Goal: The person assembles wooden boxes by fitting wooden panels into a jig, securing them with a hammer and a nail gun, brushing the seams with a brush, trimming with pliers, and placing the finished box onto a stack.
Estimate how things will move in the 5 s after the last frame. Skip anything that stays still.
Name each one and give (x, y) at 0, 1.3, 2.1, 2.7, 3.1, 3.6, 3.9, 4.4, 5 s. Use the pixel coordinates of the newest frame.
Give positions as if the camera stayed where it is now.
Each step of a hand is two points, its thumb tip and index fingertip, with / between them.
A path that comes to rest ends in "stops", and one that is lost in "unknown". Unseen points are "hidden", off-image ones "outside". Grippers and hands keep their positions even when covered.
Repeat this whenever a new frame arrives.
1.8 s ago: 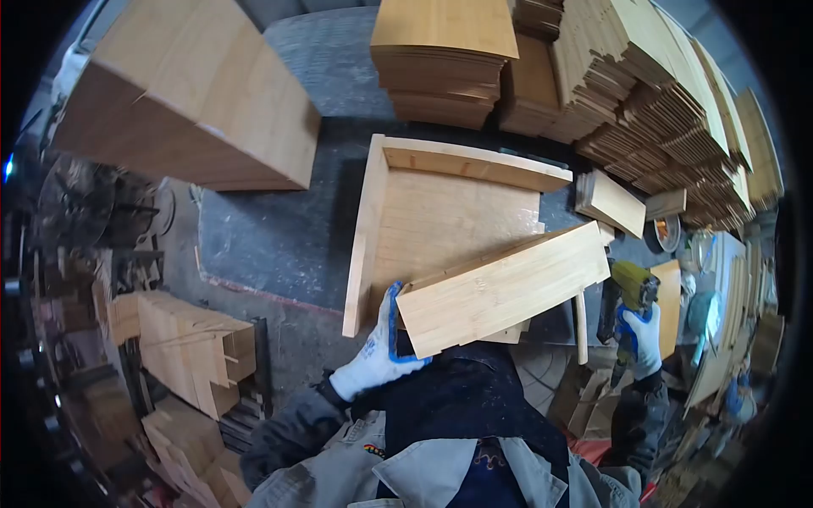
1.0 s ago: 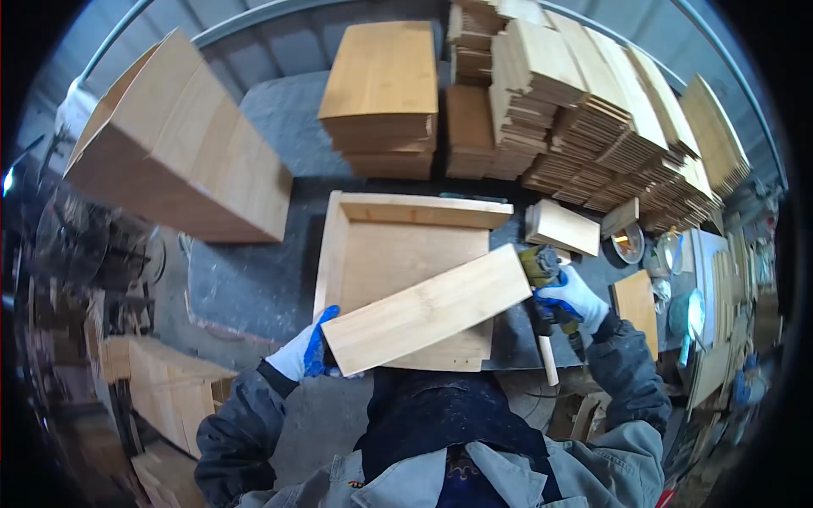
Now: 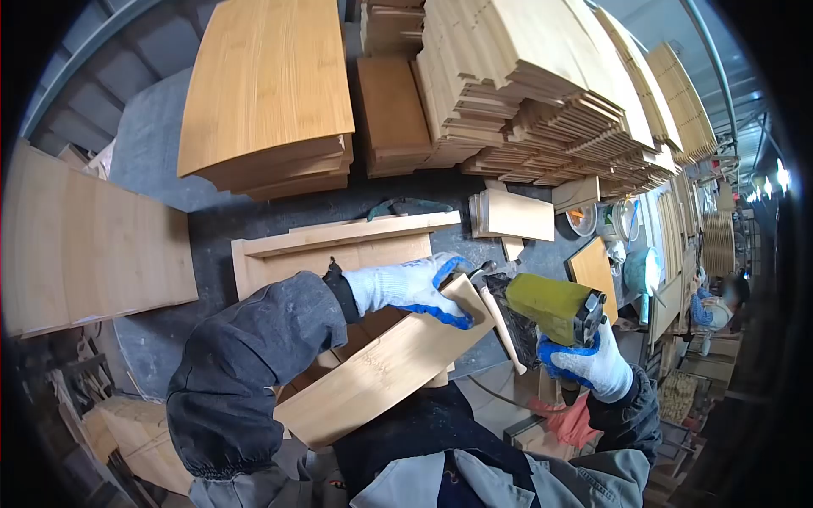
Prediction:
yellow-green nail gun: (554, 311) (544, 324) (548, 347) (554, 355) (530, 429) (359, 480) (347, 476) (351, 475) (363, 487)
left hand: (466, 322)/(465, 273) (466, 323)/(456, 288) (464, 320)/(457, 288) (297, 439)/(271, 383) (325, 436)/(311, 382) (323, 443)/(340, 404) (323, 442)/(346, 403) stops
right hand: (546, 358)/(543, 314) (539, 373)/(549, 324) (544, 388)/(556, 335) (549, 386)/(542, 356) (513, 458)/(509, 417) outside/(366, 472) outside/(354, 465) outside/(360, 463) outside/(370, 477)

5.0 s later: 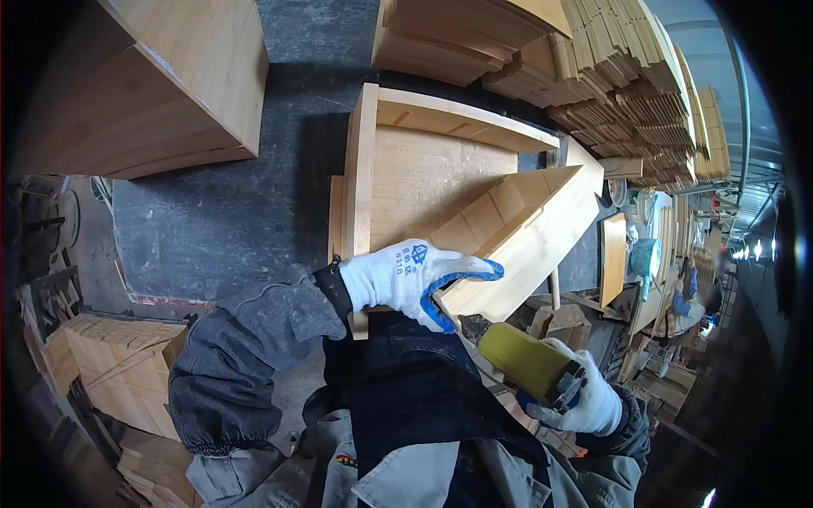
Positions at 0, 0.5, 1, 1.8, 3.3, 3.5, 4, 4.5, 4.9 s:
open wooden box with slotted sides: (514, 246) (511, 249) (514, 251) (514, 238) (492, 205) (494, 204) (513, 223) (508, 235) (500, 234)
yellow-green nail gun: (530, 364) (530, 380) (525, 388) (583, 321) (582, 264) stops
left hand: (447, 331)/(492, 271) (449, 333)/(495, 272) (445, 333)/(494, 272) (469, 280)/(460, 216) (520, 228)/(513, 152) (521, 227)/(515, 149) (532, 257)/(550, 180) (513, 297)/(552, 234) (505, 296)/(538, 233)
right hand: (522, 412)/(522, 358) (532, 423)/(529, 376) (533, 427)/(531, 376) (587, 338)/(590, 314) (506, 327)/(503, 296) (501, 354)/(483, 328) (517, 265)/(499, 234) (661, 225)/(672, 224) (651, 212)/(656, 212)

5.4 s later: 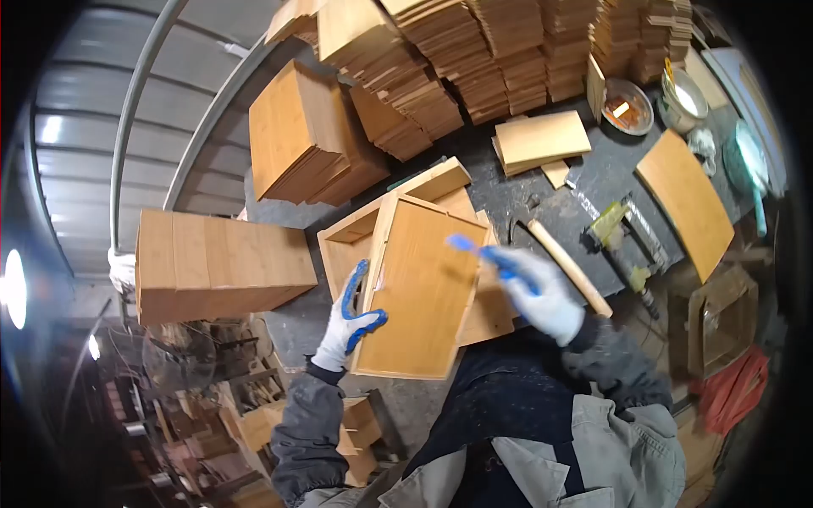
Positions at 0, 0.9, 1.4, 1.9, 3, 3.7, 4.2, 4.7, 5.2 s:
open wooden box with slotted sides: (417, 287) (423, 292) (431, 297) (431, 298) (442, 303) (474, 307) (476, 300) (469, 300) (465, 303)
blue toothbrush: (483, 253) (417, 325) (424, 302) (419, 316) (508, 303) (516, 326) (506, 391) (508, 382) (590, 290)
left hand: (382, 314)/(368, 269) (367, 317)/(377, 286) (374, 312)/(381, 283) (377, 314)/(379, 284) (416, 324)/(402, 287) (475, 335)/(466, 295) (476, 328)/(464, 288) (446, 316)/(423, 287) (431, 380)/(453, 371)
right hand: (508, 279)/(496, 246) (435, 360)/(421, 332) (448, 329)/(435, 302) (448, 342)/(425, 321) (516, 332)/(512, 310) (521, 360)/(520, 340) (540, 392)/(523, 381) (545, 373)/(526, 368) (613, 311)/(596, 298)

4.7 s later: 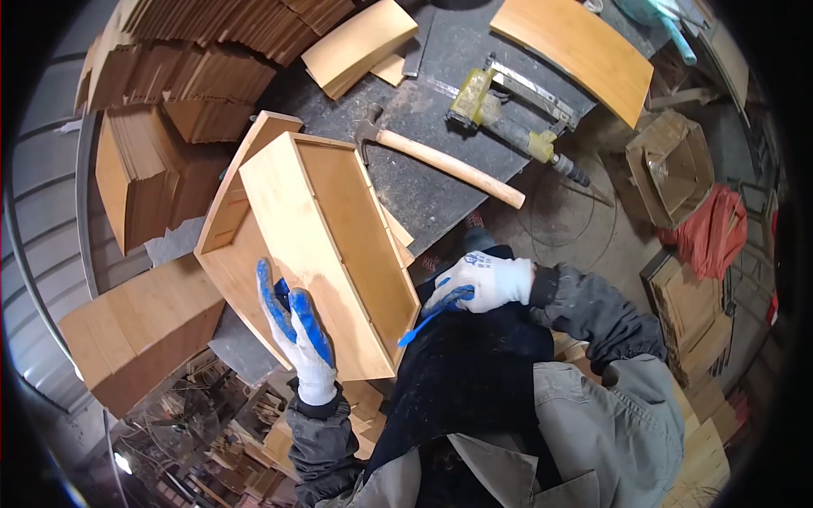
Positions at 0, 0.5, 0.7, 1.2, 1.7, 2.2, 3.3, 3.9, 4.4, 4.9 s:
open wooden box with slotted sides: (330, 254) (328, 260) (324, 262) (303, 276) (294, 267) (304, 258) (303, 262) (305, 262) (305, 264) (294, 271)
blue toothbrush: (423, 324) (464, 183) (467, 135) outside hidden hidden hidden hidden hidden hidden
pale yellow toothbrush: (675, 10) (675, 10) (675, 10) (675, 10) hidden hidden outside (610, 267) (500, 294) (294, 325)
left hand: (290, 291)/(261, 268) (328, 359)/(352, 338) (407, 374)/(387, 343) (355, 396)/(350, 368) (325, 349)/(317, 339) (325, 341)/(323, 331) (327, 340)/(320, 328) (328, 341)/(332, 342) (331, 349)/(357, 355) (293, 345)/(313, 325)
right hand: (463, 298)/(437, 300) (504, 199)/(477, 190) (513, 148)/(483, 142) outside outside outside outside (621, 274)/(623, 272) (484, 374)/(473, 348) (316, 371)/(313, 351)

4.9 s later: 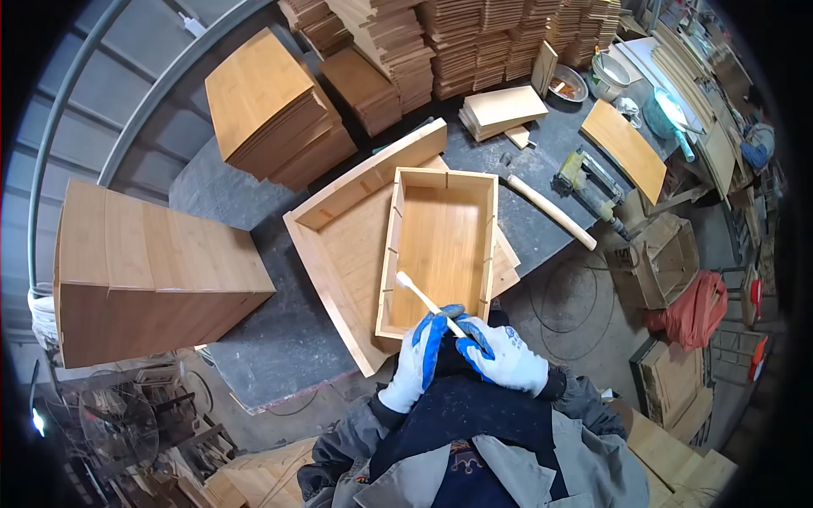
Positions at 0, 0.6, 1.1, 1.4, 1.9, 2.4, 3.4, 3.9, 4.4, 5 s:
open wooden box with slotted sides: (440, 254) (437, 254) (438, 255) (434, 254) (433, 250) (438, 246) (442, 245) (432, 262) (375, 267) (373, 264)
pale yellow toothbrush: (429, 305) (402, 271) (397, 322) (458, 280) (463, 320) (526, 190) hidden hidden hidden hidden
left hand: (439, 319)/(452, 306) (376, 309)/(366, 287) (375, 301)/(372, 285) (362, 295)/(365, 281) (354, 292)/(359, 279) (363, 364)/(352, 350) (438, 328)/(425, 332) (436, 340)/(428, 342) (411, 332)/(393, 333) (407, 344)/(409, 342)
right hand: (463, 347)/(459, 327) (420, 303)/(422, 277) (429, 343)/(421, 330) (494, 292)/(481, 269) (486, 329)/(479, 317) (563, 210)/(552, 183) (561, 120)/(546, 106) (465, 182)/(461, 169) (409, 234)/(400, 194) (400, 228)/(400, 204)

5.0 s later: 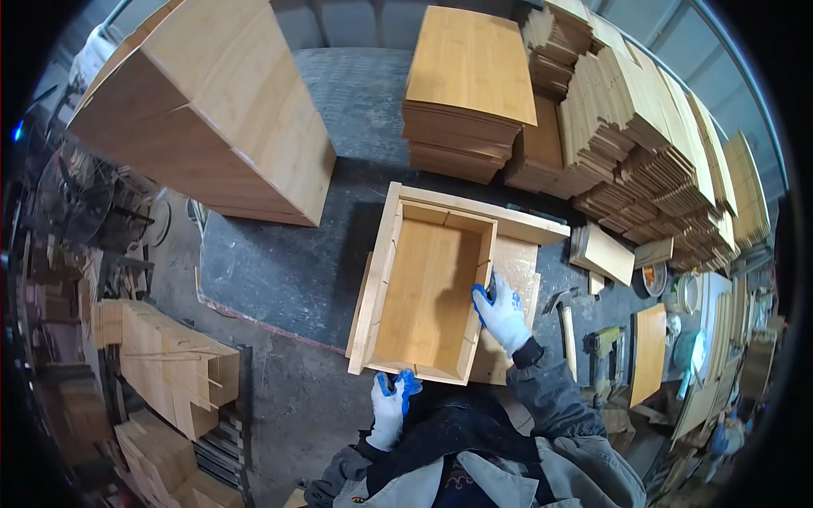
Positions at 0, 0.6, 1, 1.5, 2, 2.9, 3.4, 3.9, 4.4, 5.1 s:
open wooden box with slotted sides: (431, 291) (437, 309) (532, 355) (597, 305) (628, 299) (628, 299) (589, 320) (586, 312) (588, 307) (590, 299)
green-handled pliers: (536, 213) (536, 213) (536, 213) (536, 213) (575, 201) (629, 299) (515, 295) (497, 284) stops
left hand: (402, 373)/(402, 370) (397, 389)/(374, 370) (522, 423)/(513, 423) (570, 312)/(579, 253) (629, 314)/(628, 254) (634, 372)/(633, 345) (588, 276)/(588, 254) (576, 273)/(581, 261) unknown
right hand: (476, 284)/(489, 264) (498, 312)/(500, 313) (507, 368)/(491, 393) (575, 208)/(573, 210) (592, 215)/(576, 200) (612, 352)/(648, 285) (519, 327)/(530, 286) (499, 321)/(513, 282) (504, 310)/(508, 282) (513, 303)/(510, 277)

